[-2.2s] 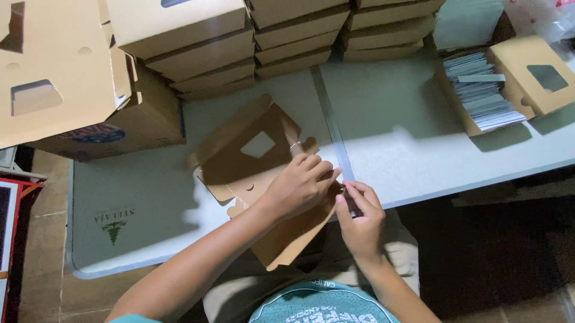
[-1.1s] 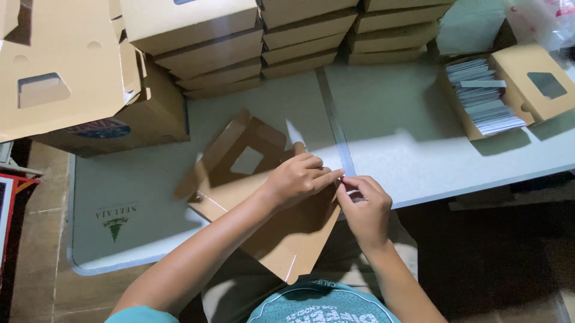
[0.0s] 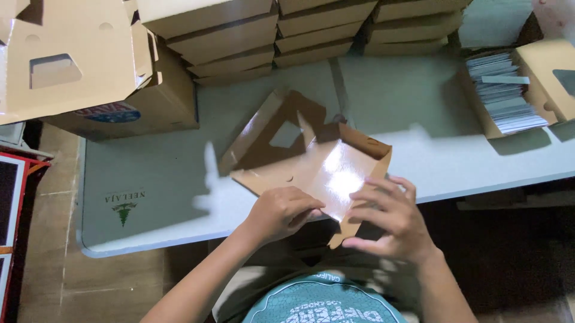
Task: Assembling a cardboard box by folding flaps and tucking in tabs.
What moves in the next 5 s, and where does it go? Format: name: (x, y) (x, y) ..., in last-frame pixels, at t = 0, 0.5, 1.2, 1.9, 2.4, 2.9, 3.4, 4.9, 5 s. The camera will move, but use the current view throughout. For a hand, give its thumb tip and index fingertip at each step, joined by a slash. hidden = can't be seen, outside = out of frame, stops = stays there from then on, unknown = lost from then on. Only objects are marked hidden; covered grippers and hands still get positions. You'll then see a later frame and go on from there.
brown cardboard box with window lid: (313, 166) (303, 159) (301, 159) (295, 153) (295, 153) (293, 157) (293, 158) (306, 169) (307, 166)
left hand: (319, 213)/(321, 208) (325, 192)/(328, 189) (332, 192)/(335, 190) (330, 186)/(333, 181) (330, 192)/(334, 187) (330, 201)/(337, 186) (327, 210)/(335, 208) (322, 236)/(321, 235) (323, 233)/(320, 232)
right hand: (339, 242)/(348, 219) (343, 210)/(354, 211) (340, 199)/(352, 208) (341, 198)/(350, 192) (341, 194)/(358, 188) (342, 211)/(349, 204) (344, 214)/(348, 210) (365, 161)/(374, 145) (364, 153)/(374, 128)

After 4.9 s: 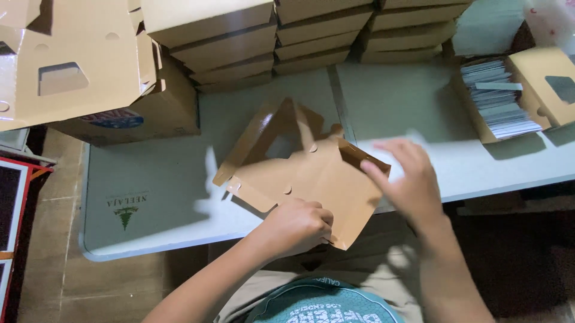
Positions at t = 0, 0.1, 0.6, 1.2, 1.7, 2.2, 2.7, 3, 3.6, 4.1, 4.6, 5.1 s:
brown cardboard box with window lid: (305, 172) (307, 170) (308, 155) (293, 162) (316, 158) (308, 154) (316, 147) (299, 157) (293, 162) (286, 172) (286, 172) (288, 164)
left hand: (321, 239)/(320, 238) (322, 236)/(319, 235) (260, 194)/(263, 195) (308, 192)/(311, 191) (310, 193)/(320, 191) (311, 192)/(321, 190) (323, 194)/(333, 193) (330, 195)/(324, 205) (325, 191)/(325, 198) (277, 178)/(277, 183) (275, 182)/(274, 187) (276, 184)/(274, 189)
right hand: (363, 164)/(372, 149) (362, 157)/(372, 132) (352, 190)/(354, 173) (348, 194)/(345, 182) (341, 191)/(331, 189) (333, 188)/(325, 177) (340, 195)/(340, 195) (326, 198)/(354, 197) (326, 207)/(351, 190) (335, 195)/(342, 188) (329, 203)/(336, 181) (326, 197)/(333, 179)

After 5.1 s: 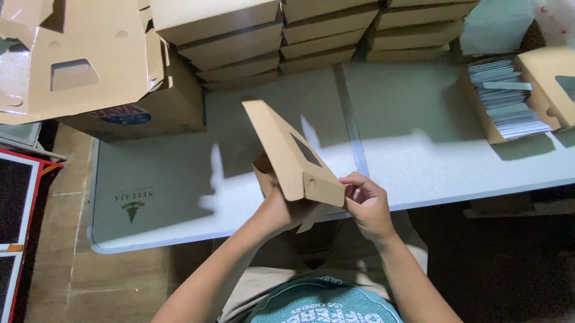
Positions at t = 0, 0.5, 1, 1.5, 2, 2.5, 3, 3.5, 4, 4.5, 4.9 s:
brown cardboard box with window lid: (292, 163) (294, 160) (291, 159) (294, 162) (312, 158) (316, 156) (314, 153) (310, 152) (304, 153) (325, 162) (333, 164)
left hand: (280, 184)/(278, 189) (321, 189)/(316, 196) (327, 192)/(320, 202) (327, 203)/(326, 195) (320, 220)/(322, 191) (309, 220)/(311, 213) (322, 212)/(325, 200) (328, 198)/(332, 194) (323, 206)/(329, 202) (291, 174)/(300, 154) (290, 180)/(284, 146)
right hand: (330, 197)/(337, 179) (330, 199)/(338, 187) (333, 192)/(341, 177) (331, 192)/(332, 191) (345, 187)/(343, 185) (353, 182)/(347, 192) (346, 184)/(343, 197) (339, 197)/(342, 192) (333, 202)/(340, 191) (363, 171)/(360, 188) (365, 137)/(367, 147)

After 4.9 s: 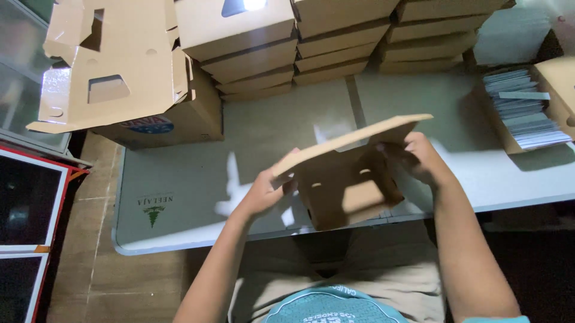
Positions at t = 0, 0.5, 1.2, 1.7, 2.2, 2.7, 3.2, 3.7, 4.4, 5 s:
brown cardboard box with window lid: (346, 170) (338, 161) (354, 160) (363, 166) (364, 168) (363, 167) (340, 149) (329, 147) stops
left hand: (303, 185)/(298, 152) (294, 168)/(304, 169) (302, 188)/(309, 189) (313, 186)/(314, 167) (311, 186)/(315, 165) (309, 192)/(310, 163) (308, 172)/(313, 181) (301, 177)/(307, 184) (268, 148)/(267, 126) (279, 164)/(286, 158)
right hand: (377, 144)/(380, 153) (318, 196)/(323, 189) (323, 176)/(333, 193) (325, 183)/(334, 196) (331, 183)/(338, 192) (331, 187)/(336, 193) (323, 190)/(333, 195) (318, 186)/(327, 196) (318, 196)/(327, 200) (326, 195)/(329, 197)

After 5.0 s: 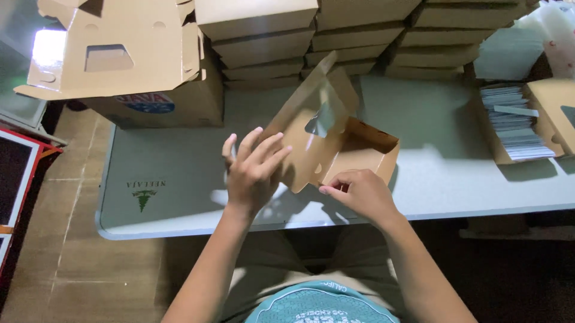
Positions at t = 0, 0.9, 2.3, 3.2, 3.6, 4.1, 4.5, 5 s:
brown cardboard box with window lid: (331, 139) (359, 142) (361, 139) (369, 133) (362, 132) (347, 147) (328, 139) (306, 143)
left hand: (283, 156)/(291, 151) (312, 178)/(317, 150) (310, 179)/(313, 154) (317, 181)/(319, 154) (317, 177)/(323, 155) (283, 153)/(297, 136) (283, 135)/(269, 105) (348, 175)/(342, 168)
right hand: (327, 190)/(329, 193) (322, 169)/(330, 168) (327, 171)/(333, 158) (335, 162)/(337, 151) (321, 170)/(336, 173) (406, 119)/(457, 79) (383, 129)/(391, 112) (345, 164)/(345, 153)

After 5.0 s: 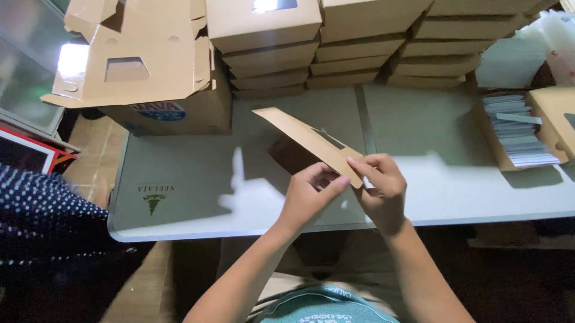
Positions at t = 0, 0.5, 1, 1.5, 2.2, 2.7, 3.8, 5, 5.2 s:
brown cardboard box with window lid: (310, 148) (315, 147) (311, 146) (302, 151) (301, 149) (298, 148) (301, 149) (298, 147) (305, 147)
left hand: (351, 179)/(345, 172) (326, 179)/(326, 181) (332, 181)/(327, 185) (336, 179)/(331, 185) (344, 179)/(338, 181) (330, 182)/(331, 186) (334, 184)/(335, 184) (342, 185)/(330, 174) (345, 188)/(340, 181)
right hand: (348, 169)/(348, 158) (347, 181)/(346, 165) (347, 182)/(346, 175) (349, 174)/(347, 167) (345, 173)/(346, 170) (342, 175)/(343, 173) (344, 177)/(344, 178) (343, 179)/(344, 169) (340, 175)/(355, 162)

